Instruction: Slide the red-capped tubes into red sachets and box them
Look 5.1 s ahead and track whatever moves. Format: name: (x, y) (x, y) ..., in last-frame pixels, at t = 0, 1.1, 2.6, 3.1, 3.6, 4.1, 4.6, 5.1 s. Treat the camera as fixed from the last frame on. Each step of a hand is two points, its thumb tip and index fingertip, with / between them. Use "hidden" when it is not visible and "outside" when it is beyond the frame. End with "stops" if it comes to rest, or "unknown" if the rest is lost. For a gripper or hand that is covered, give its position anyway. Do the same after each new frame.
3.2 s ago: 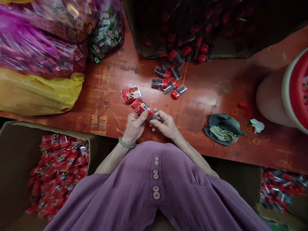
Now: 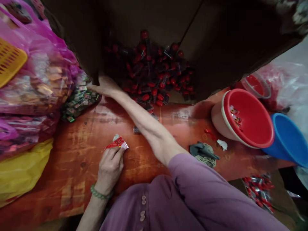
red-capped clear tube: (138, 130) (141, 127) (136, 155) (143, 147) (130, 156) (127, 158) (125, 156) (128, 160)
red sachet: hidden (118, 152) (130, 163) (130, 160) (112, 152) (106, 156) (105, 156) (115, 161)
large open cardboard box of tubes: (164, 45) (150, 98) stops
left hand: (121, 151)/(126, 147) (127, 159)/(124, 156) (136, 162)/(136, 159) (127, 174)/(128, 155) (121, 156)/(122, 154) (118, 161)/(121, 157) (117, 160)/(121, 153) (125, 163)/(126, 156)
right hand: (85, 85)/(95, 75) (139, 137)/(136, 118) (135, 154)/(144, 149) (143, 143)/(146, 137) (127, 162)/(128, 153) (124, 165)/(123, 157) (120, 165)/(121, 155) (126, 170)/(130, 158)

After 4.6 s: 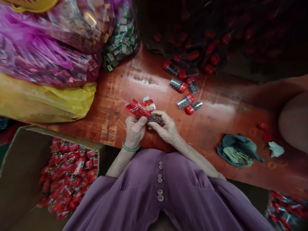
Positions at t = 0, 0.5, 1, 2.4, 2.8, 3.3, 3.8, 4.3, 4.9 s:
red-capped clear tube: (154, 118) (157, 122) (153, 127) hidden hidden hidden hidden hidden hidden
red sachet: (138, 110) (145, 118) (148, 127) hidden hidden hidden hidden hidden hidden
red-capped clear tube: (178, 85) (178, 85) (178, 85) (178, 85) (178, 85) (177, 88) (181, 110) (168, 121) (162, 124)
red sachet: hidden hidden hidden hidden (149, 105) (150, 107) (148, 108) (153, 122) (150, 129)
left hand: (148, 116)/(151, 113) (154, 122)/(155, 118) (159, 132)/(159, 128) (153, 132)/(151, 129) (147, 113)/(152, 110) (146, 108)/(148, 108) (152, 115)/(152, 115) (155, 124)/(153, 123) (158, 131)/(157, 130)
right hand: (148, 124)/(150, 115) (153, 129)/(158, 121) (157, 134)/(160, 127) (153, 113)/(148, 112) (163, 102)/(160, 100) (175, 89)/(172, 74) (177, 115)/(184, 104) (167, 124)/(164, 120) (157, 129)/(159, 120)

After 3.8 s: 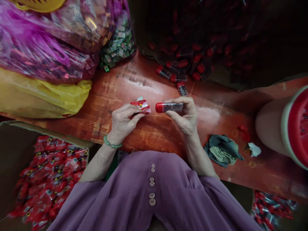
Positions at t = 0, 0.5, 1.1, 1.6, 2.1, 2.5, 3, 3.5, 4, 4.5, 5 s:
red-capped clear tube: (169, 108) (158, 118) (152, 121) (154, 117) (147, 118) (148, 116) (149, 112) (148, 114) (150, 112) (148, 116) (108, 146)
red sachet: (141, 107) (144, 120) (142, 126) (137, 119) (132, 111) (133, 109) (136, 104) (132, 106) (137, 104) (142, 113) (108, 145)
left hand: (144, 113)/(144, 113) (147, 122)/(145, 121) (148, 128)/(148, 128) (134, 120)/(141, 117) (137, 115)/(140, 120) (143, 115)/(142, 116) (148, 112)/(148, 113) (144, 109)/(146, 106) (146, 108)/(148, 111) (153, 119)/(155, 121) (120, 148)/(124, 144)
right hand: (165, 112)/(172, 103) (157, 122)/(155, 117) (148, 126)/(150, 118) (149, 120)/(155, 114) (148, 121)/(145, 113) (149, 119)/(144, 109) (149, 116)/(145, 105) (145, 117)/(147, 115) (146, 116)/(147, 115) (151, 122)/(156, 116) (132, 152)/(133, 141)

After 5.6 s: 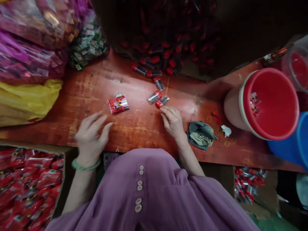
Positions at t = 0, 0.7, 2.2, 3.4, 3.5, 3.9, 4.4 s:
red-capped clear tube: (162, 101) (156, 105) (135, 104) (130, 117) (128, 114) (121, 113) (123, 111)
red sachet: hidden (119, 101) (118, 102) (122, 116) (121, 111) (106, 108) (103, 102)
left hand: (108, 125)/(106, 116) (124, 106)/(126, 104) (119, 104)/(119, 107) (127, 122)/(129, 114) (128, 123)/(119, 103) (113, 108)/(118, 109) (111, 104)/(115, 108)
right hand: (161, 113)/(157, 110) (152, 106)/(152, 103) (128, 103)/(129, 101) (122, 109)/(122, 112) (123, 106)/(123, 110) (120, 106)/(118, 109) (123, 115)/(121, 105)

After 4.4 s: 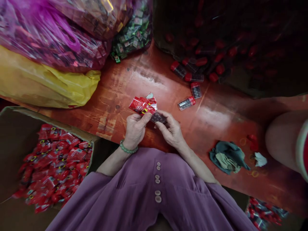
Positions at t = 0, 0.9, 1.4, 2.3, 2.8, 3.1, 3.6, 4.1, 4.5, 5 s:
red-capped clear tube: (157, 117) (149, 117) hidden hidden hidden hidden hidden hidden hidden hidden
red-capped clear tube: (187, 103) (187, 103) (187, 103) (187, 103) (187, 103) (185, 103) (182, 112) (174, 121) (169, 128) (167, 130)
red sachet: hidden hidden hidden hidden hidden (153, 105) (150, 104) (149, 104) (153, 115) (156, 125)
left hand: (151, 111)/(150, 114) (142, 113)/(146, 114) unknown
right hand: (157, 122)/(156, 111) (148, 123)/(149, 113) (157, 141)/(156, 132) (236, 151)/(230, 152) (217, 126)/(214, 123) (180, 104)/(187, 98) (178, 114)/(182, 103) (174, 117)/(168, 112) (166, 125)/(159, 114) (163, 127)/(156, 120)

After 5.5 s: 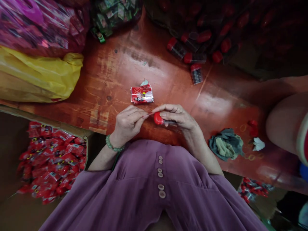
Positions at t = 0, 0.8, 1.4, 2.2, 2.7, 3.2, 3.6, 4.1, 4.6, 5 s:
red-capped clear tube: (164, 119) (165, 120) (162, 121) (151, 114) (150, 114) (148, 109) (149, 102) (145, 118) hidden hidden
red sachet: (148, 116) (153, 118) (155, 117) (133, 104) (132, 101) (129, 97) (138, 96) (139, 114) hidden hidden
red sachet: hidden hidden hidden hidden hidden hidden hidden (138, 93) (140, 86) (138, 84)
left hand: (147, 116)/(149, 116) (150, 120)/(151, 119) (157, 125)/(159, 122) (143, 108)/(144, 110) (142, 104)/(143, 102) (142, 99)/(147, 98) (150, 102)/(154, 101) (150, 121)/(158, 116) unknown
right hand: (160, 115)/(153, 112) (160, 116)/(154, 113) (155, 114)/(152, 113) (154, 119)/(152, 108) (153, 117)/(150, 110) (151, 113)/(150, 107) (148, 110)/(151, 105) (143, 132)/(146, 121) (148, 105)/(144, 98) (145, 77)/(146, 72)

